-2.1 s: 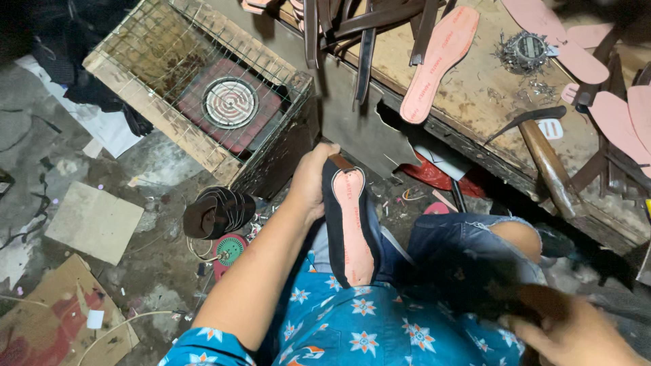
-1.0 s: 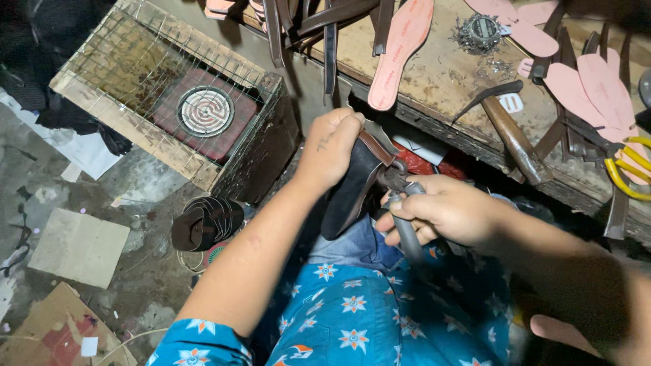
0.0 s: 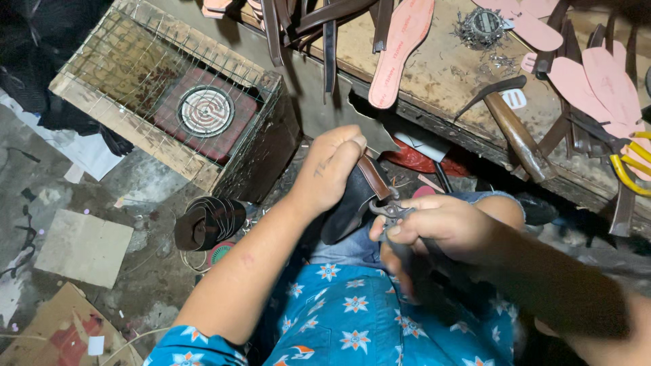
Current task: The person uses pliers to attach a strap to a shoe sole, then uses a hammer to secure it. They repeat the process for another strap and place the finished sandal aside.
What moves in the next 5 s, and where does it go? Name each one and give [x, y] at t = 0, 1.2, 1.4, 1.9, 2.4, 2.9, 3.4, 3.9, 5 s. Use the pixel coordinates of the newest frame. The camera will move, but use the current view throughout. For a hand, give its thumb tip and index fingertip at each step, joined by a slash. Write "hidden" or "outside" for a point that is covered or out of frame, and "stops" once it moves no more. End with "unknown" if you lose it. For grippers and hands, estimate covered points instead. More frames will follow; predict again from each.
black shoe on a last, with pink insole and brown heel strap: [353, 195] [340, 189] [345, 194] [334, 186] [338, 187] [340, 186] [330, 175] [331, 215] [332, 217]
metal pincer pliers with grey handles: [403, 232] [379, 225] [388, 234] [367, 209] [376, 209] [378, 197] [453, 90] [448, 75] [451, 68]
left hand: [357, 145]/[353, 163] [335, 130]/[340, 149] [342, 140]/[342, 160] [322, 120]/[330, 140] [332, 123]/[338, 143] [333, 120]/[336, 141] [340, 173]/[315, 117] [330, 169]/[326, 137] [309, 161]/[325, 152]
right hand: [397, 231]/[378, 237] [374, 221]/[349, 220] [381, 222]/[359, 231] [349, 204]/[343, 212] [367, 212]/[349, 208] [369, 205]/[355, 200] [434, 88]/[436, 92] [395, 108]/[399, 98] [438, 93]/[457, 88]

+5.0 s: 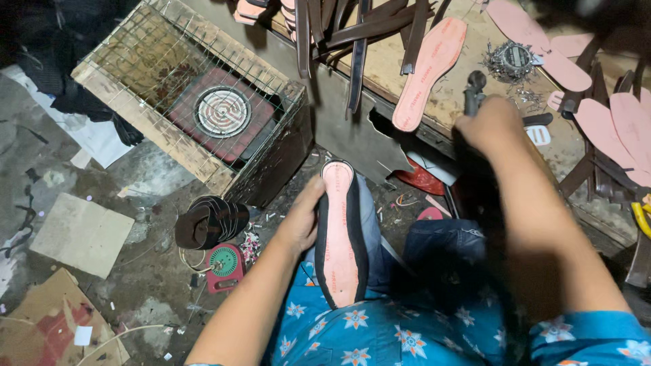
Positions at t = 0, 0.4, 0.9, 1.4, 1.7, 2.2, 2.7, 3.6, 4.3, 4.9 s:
black shoe on a last, with pink insole and brown heel strap: [341, 234] [358, 237] [256, 189] [197, 204] [212, 138] [212, 129] [211, 129] [195, 198] [295, 182] [333, 214]
metal pincer pliers with grey handles: [474, 98] [541, 77] [453, 183] [345, 241] [363, 258] [351, 245] [348, 245] [360, 254] [365, 234] [370, 262]
left hand: [324, 176]/[340, 168] [319, 250]/[378, 242] [273, 227]/[225, 203] [223, 218]/[182, 219] [215, 172]/[190, 159] [203, 140]/[190, 142] [225, 154]/[198, 146] [211, 194]/[191, 195] [253, 171]/[301, 155] [321, 188]/[327, 180]
right hand: [458, 119]/[478, 117] [527, 125]/[529, 115] [449, 203]/[452, 196] [347, 247]/[346, 242] [357, 250]/[355, 241] [353, 254]/[353, 253] [351, 253]/[353, 253] [358, 248]/[362, 249] [364, 262]/[348, 219] [367, 284]/[349, 236]

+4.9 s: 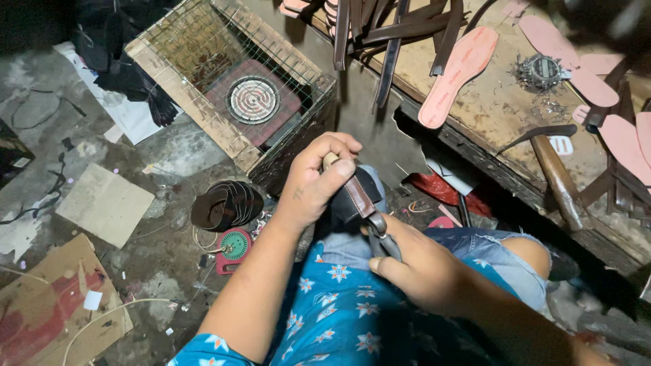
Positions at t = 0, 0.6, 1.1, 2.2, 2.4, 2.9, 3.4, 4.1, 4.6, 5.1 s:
black shoe on a last, with pink insole and brown heel strap: [352, 193] [361, 214] [344, 186] [382, 192] [369, 199] [371, 183] [374, 193] [367, 190] [348, 181] [366, 211]
metal pincer pliers with grey handles: [384, 239] [403, 256] [384, 212] [422, 210] [410, 197] [412, 174] [411, 188] [402, 184] [409, 200] [406, 256]
left hand: [344, 166]/[349, 162] [356, 182]/[349, 193] [329, 138]/[325, 155] [394, 142]/[382, 152] [384, 143]/[374, 156] [382, 108]/[371, 131] [391, 126]/[382, 142] [377, 116]/[368, 139] [345, 130]/[352, 141] [373, 189]/[373, 188]
right hand: [377, 264]/[363, 219] [401, 280]/[396, 248] [369, 225]/[360, 218] [406, 225]/[422, 208] [382, 209]/[406, 198] [424, 180]/[420, 146] [407, 197]/[420, 184] [404, 190]/[418, 172] [399, 200]/[386, 185] [404, 260]/[383, 259]

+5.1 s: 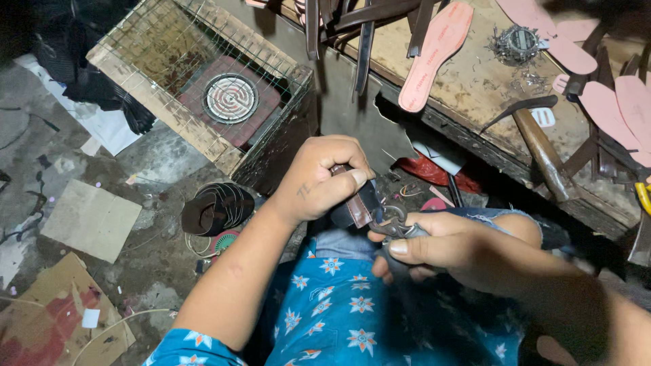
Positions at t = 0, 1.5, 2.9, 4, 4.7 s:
black shoe on a last, with pink insole and brown heel strap: [354, 203] [339, 183] [350, 182] [365, 235] [376, 224]
metal pincer pliers with grey handles: [399, 244] [371, 227] [413, 191] hidden [448, 241]
left hand: [359, 180]/[359, 180] [327, 144]/[326, 150] [342, 140]/[347, 147] [384, 272]/[368, 226] [378, 246]/[373, 200]
right hand: [397, 249]/[377, 249] [360, 237]/[351, 226] [380, 200]/[388, 178] [412, 276]/[406, 253] [410, 252]/[411, 230]

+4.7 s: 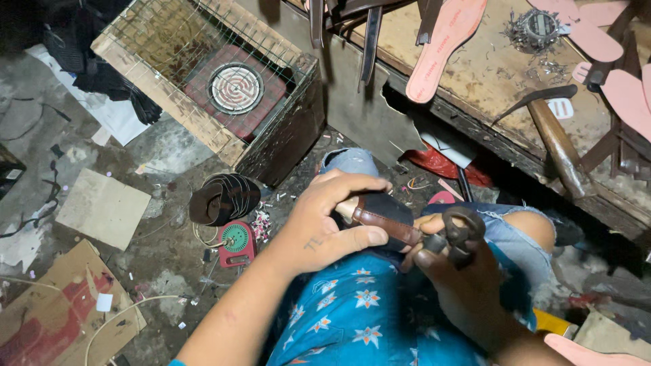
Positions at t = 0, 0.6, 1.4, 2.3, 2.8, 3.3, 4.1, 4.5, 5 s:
black shoe on a last, with pink insole and brown heel strap: [378, 220] [367, 220] [345, 245] [330, 201] [342, 206] [345, 199] [347, 187] [329, 198] [343, 196]
metal pincer pliers with grey handles: [453, 238] [436, 212] [422, 245] [377, 214] [389, 213] [379, 213] [373, 210] [362, 228] [368, 235]
left hand: [379, 242]/[375, 195] [376, 239]/[371, 205] [370, 184]/[351, 206] [331, 183]/[333, 131] [353, 199]/[360, 161] [348, 197]/[357, 157] [345, 187]/[356, 141] [333, 200]/[349, 169] [340, 210]/[342, 175]
right hand: [413, 248]/[415, 226] [401, 232]/[412, 213] [392, 261]/[396, 248] [381, 246]/[362, 227] [396, 255]/[376, 223] [378, 240]/[381, 199] [379, 237]/[386, 210] [370, 257]/[376, 228] [358, 257]/[340, 239]

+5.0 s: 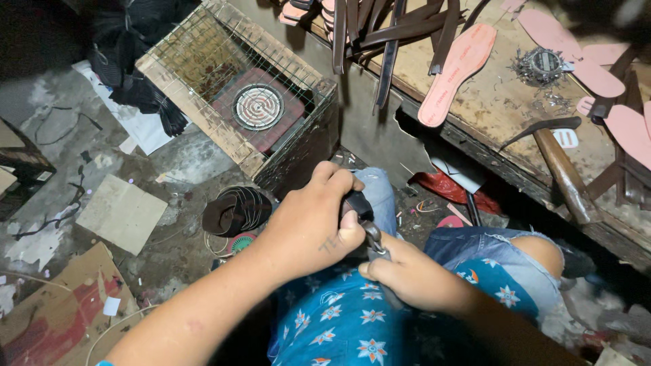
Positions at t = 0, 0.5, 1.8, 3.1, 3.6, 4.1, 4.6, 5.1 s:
black shoe on a last, with pink insole and brown heel strap: [355, 207] [362, 215] [350, 219] [329, 214] [327, 214] [321, 214] [317, 216] [417, 230]
metal pincer pliers with grey handles: [376, 249] [385, 243] [365, 233] [332, 231] [341, 250] [320, 235] [309, 241] hidden
left hand: [351, 220]/[354, 188] [358, 223]/[361, 190] [347, 223]/[355, 203] [312, 220]/[317, 199] [305, 225]/[309, 200] [299, 224]/[294, 199] [291, 222]/[284, 202] [375, 214]/[378, 204]
right hand: [365, 269]/[349, 251] [376, 258]/[373, 256] [364, 244]/[378, 235] [315, 248]/[331, 245] [310, 250]/[313, 256] [307, 253]/[319, 261] [295, 266]/[309, 266] [444, 325]/[445, 284]

